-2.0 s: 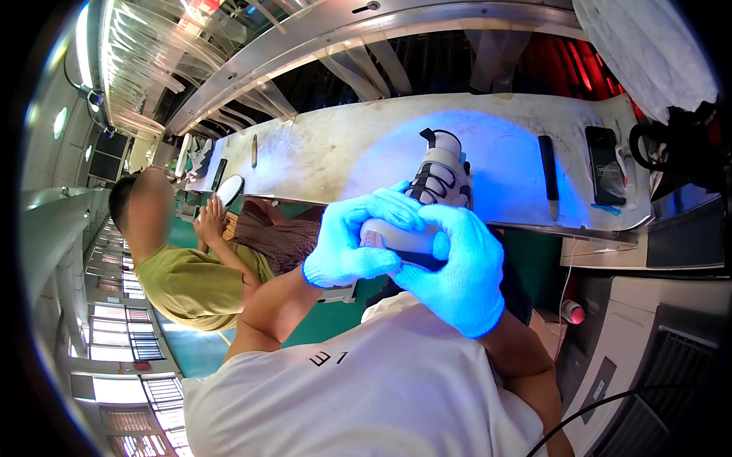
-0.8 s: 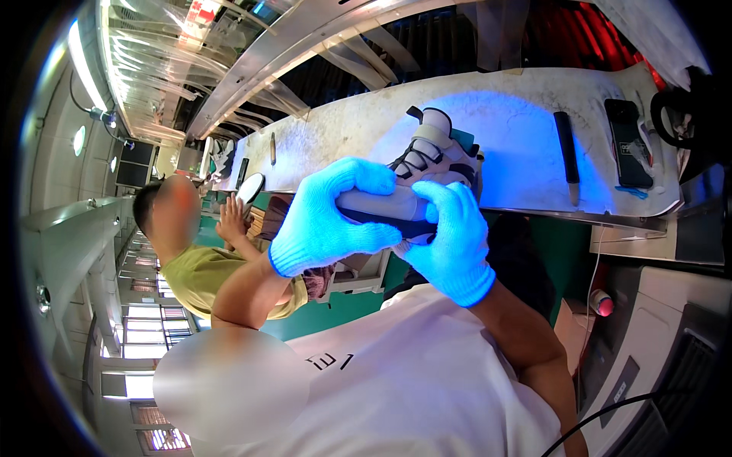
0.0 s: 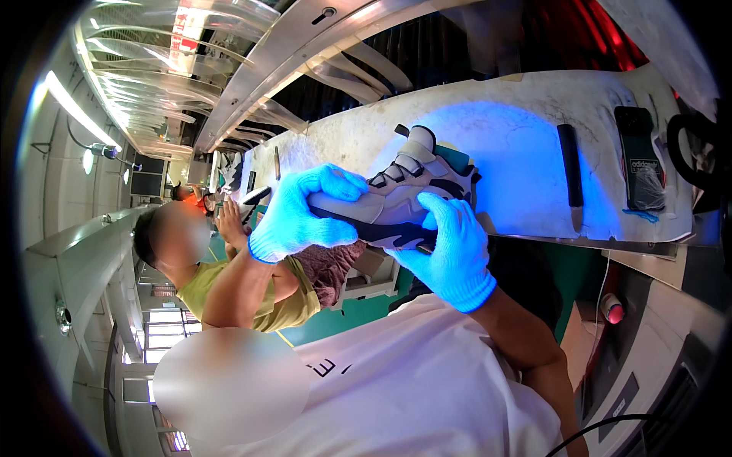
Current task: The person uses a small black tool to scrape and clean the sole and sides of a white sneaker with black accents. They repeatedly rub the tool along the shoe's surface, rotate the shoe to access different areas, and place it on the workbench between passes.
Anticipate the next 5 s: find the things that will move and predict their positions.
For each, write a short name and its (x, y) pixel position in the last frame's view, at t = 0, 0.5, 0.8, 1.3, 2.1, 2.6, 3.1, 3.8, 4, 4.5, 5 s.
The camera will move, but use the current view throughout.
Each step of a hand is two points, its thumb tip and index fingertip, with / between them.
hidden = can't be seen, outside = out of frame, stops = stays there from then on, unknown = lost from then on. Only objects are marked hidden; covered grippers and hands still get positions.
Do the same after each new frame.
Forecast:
white and black sneaker: (400, 192) (398, 183) (400, 200) (406, 208) (410, 198) (404, 205) (455, 231) (452, 263) (402, 269) (403, 261) (447, 260)
left hand: (352, 239)/(354, 199) (393, 223)/(380, 190) (376, 230)/(377, 190) (366, 254)/(371, 205) (394, 239)/(388, 189) (428, 211)/(397, 193) (393, 295)/(413, 222) (462, 322)/(456, 276) (396, 342)/(388, 303) (375, 340)/(376, 333) (438, 359)/(434, 353)
right hand: (394, 247)/(422, 194) (381, 231)/(400, 179) (387, 246)/(415, 185) (411, 250)/(436, 200) (401, 246)/(424, 197) (401, 235)/(423, 176) (463, 269)/(501, 212) (416, 335)/(420, 267) (383, 343)/(382, 286) (373, 358)/(388, 289) (420, 370)/(463, 304)

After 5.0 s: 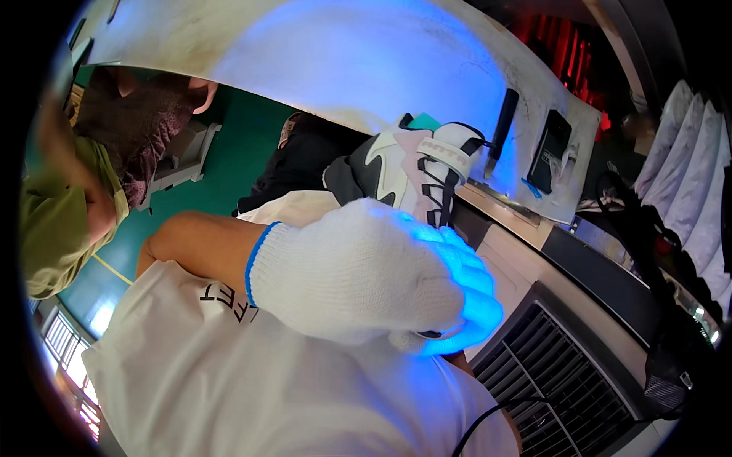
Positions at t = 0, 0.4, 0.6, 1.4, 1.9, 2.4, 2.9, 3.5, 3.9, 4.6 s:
white and black sneaker: (412, 189) (419, 197) (422, 201) (423, 217) (419, 202) (426, 193) (409, 147) (407, 103) (424, 136) (403, 115)
left hand: (407, 314)/(412, 310) (430, 335)/(446, 294) (425, 328)/(440, 291) (400, 310)/(422, 290) (422, 304)/(442, 290) (383, 251)/(404, 166) (392, 274)/(396, 240) (440, 221)/(470, 184) (415, 174)/(466, 128) (369, 151)/(370, 117)
right hand: (393, 332)/(443, 252) (410, 326)/(450, 255) (412, 328)/(451, 263) (411, 323)/(436, 266) (431, 324)/(469, 256) (460, 292)/(481, 233) (403, 286)/(442, 217) (431, 218)/(468, 186) (402, 181)/(445, 134) (399, 180)/(438, 126)

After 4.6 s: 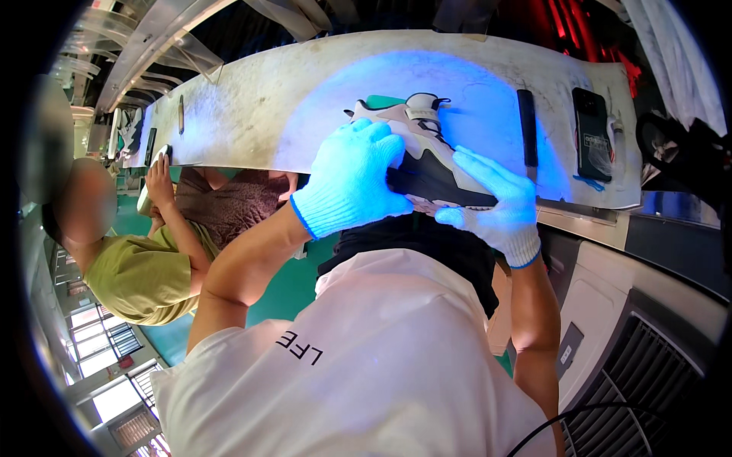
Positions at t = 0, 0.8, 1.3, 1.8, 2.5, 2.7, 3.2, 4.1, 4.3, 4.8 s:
white and black sneaker: (421, 158) (424, 137) (408, 153) (463, 113) (456, 153) (452, 157) (469, 177) (480, 137) (503, 138) (545, 159)
left hand: (405, 198)/(389, 169) (404, 189)/(417, 146) (357, 131)/(358, 101) (398, 171)/(408, 75) (414, 200)/(429, 86) (410, 206)/(429, 90) (414, 216)/(451, 102) (425, 172)/(418, 94) (439, 179)/(443, 98) (470, 170)/(488, 120)
right hand: (440, 218)/(460, 156) (426, 178)/(440, 121) (487, 167)/(493, 144) (492, 87)/(459, 69) (495, 236)/(526, 63) (575, 239)/(560, 72) (502, 301)/(548, 100) (550, 174)/(511, 72) (575, 218)/(544, 64) (607, 196)/(592, 86)

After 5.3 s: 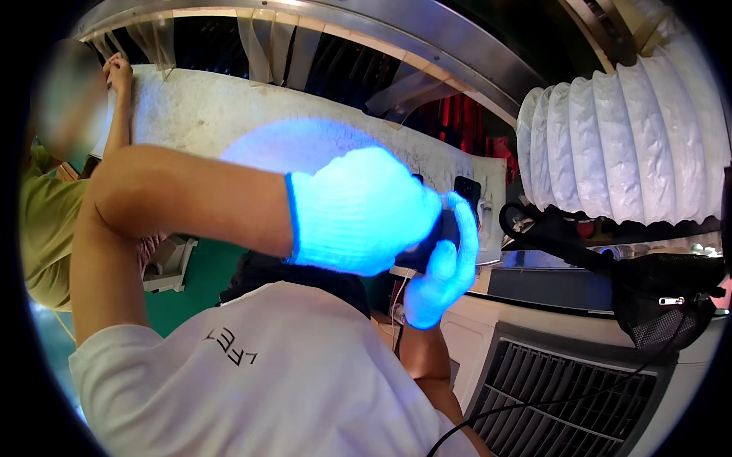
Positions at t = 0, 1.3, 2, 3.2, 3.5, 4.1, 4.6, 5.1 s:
white and black sneaker: (429, 242) (379, 263) (293, 221) (271, 221) (319, 221) (250, 222) (250, 220) (252, 203)
black-handled scraper tool: (414, 207) (414, 207) (396, 182) (323, 195) (162, 321) (299, 187) (288, 199) (317, 182)
left hand: (380, 244)/(393, 215) (382, 320)/(407, 307) (255, 274)/(271, 170) (271, 270)/(288, 180) (271, 293)/(282, 205) (254, 280)/(244, 189) (264, 278)/(245, 183) (255, 264)/(233, 173)
right hand: (451, 244)/(459, 202) (442, 297)/(435, 266) (386, 187)/(405, 172) (374, 137)/(347, 149) (309, 133)/(279, 167) (340, 128)/(317, 133) (338, 130)/(311, 154) (363, 132)/(334, 145)

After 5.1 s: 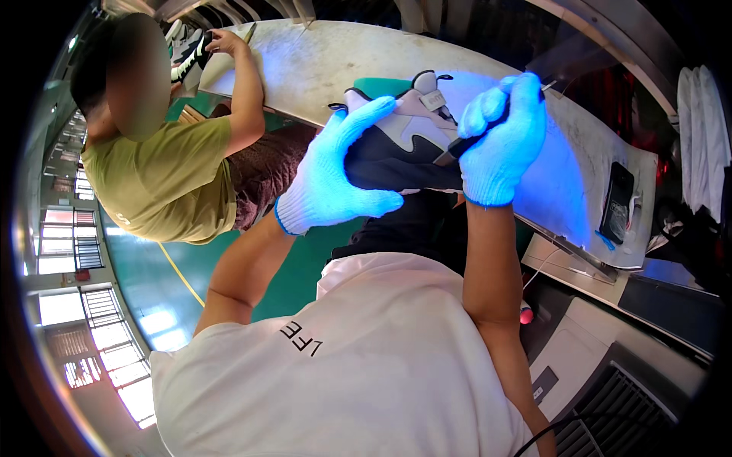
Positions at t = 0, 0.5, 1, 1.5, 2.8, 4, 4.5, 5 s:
white and black sneaker: (406, 137) (404, 141) (415, 141) (421, 130) (471, 140) (481, 141) stops
black-handled scraper tool: (480, 128) (476, 133) (499, 149) (498, 109) (547, 131) (564, 152) (548, 157) (538, 166)
left hand: (399, 204)/(388, 105) (394, 209)/(381, 108) (401, 207)/(394, 109) (391, 187)/(390, 100) (409, 181)/(433, 106) (473, 184)/(498, 86) (484, 181)/(503, 94) (471, 192)/(502, 111)
right hand: (532, 78)/(503, 88) (522, 79)/(498, 87) (539, 75)/(528, 89) (525, 51)/(523, 66) (519, 112)/(521, 112) (584, 101)/(570, 103) (598, 129)/(582, 132) (489, 188)/(511, 143)

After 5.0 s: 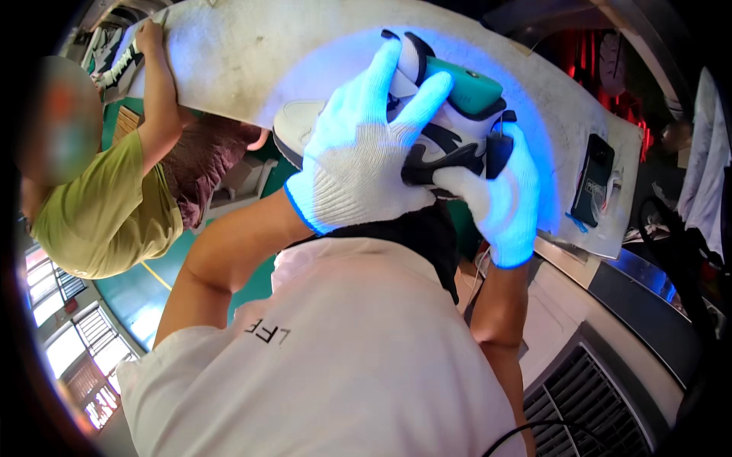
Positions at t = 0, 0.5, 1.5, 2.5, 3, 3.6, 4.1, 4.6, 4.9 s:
white and black sneaker: (423, 126) (413, 122) (423, 130) (420, 107) (419, 108) (407, 142) (407, 150) (395, 178) (385, 170)
black-handled scraper tool: (499, 151) (499, 150) (471, 189) (531, 157) (489, 136) (519, 174) (482, 177) (503, 168) (462, 125)
left hand: (414, 180)/(449, 83) (408, 180)/(411, 48) (417, 180)/(415, 50) (424, 158)/(408, 31) (423, 146)/(411, 22) (405, 183)/(358, 59) (409, 191)/(393, 106) (370, 196)/(359, 179) (374, 191)/(369, 169)
right hand: (435, 181)/(464, 119) (456, 158)/(472, 131) (499, 136)/(495, 125) (588, 129)/(563, 122) (570, 105)/(538, 101) (564, 134)/(536, 142) (498, 134)/(477, 134) (503, 139)/(481, 145) (440, 121)/(438, 134)

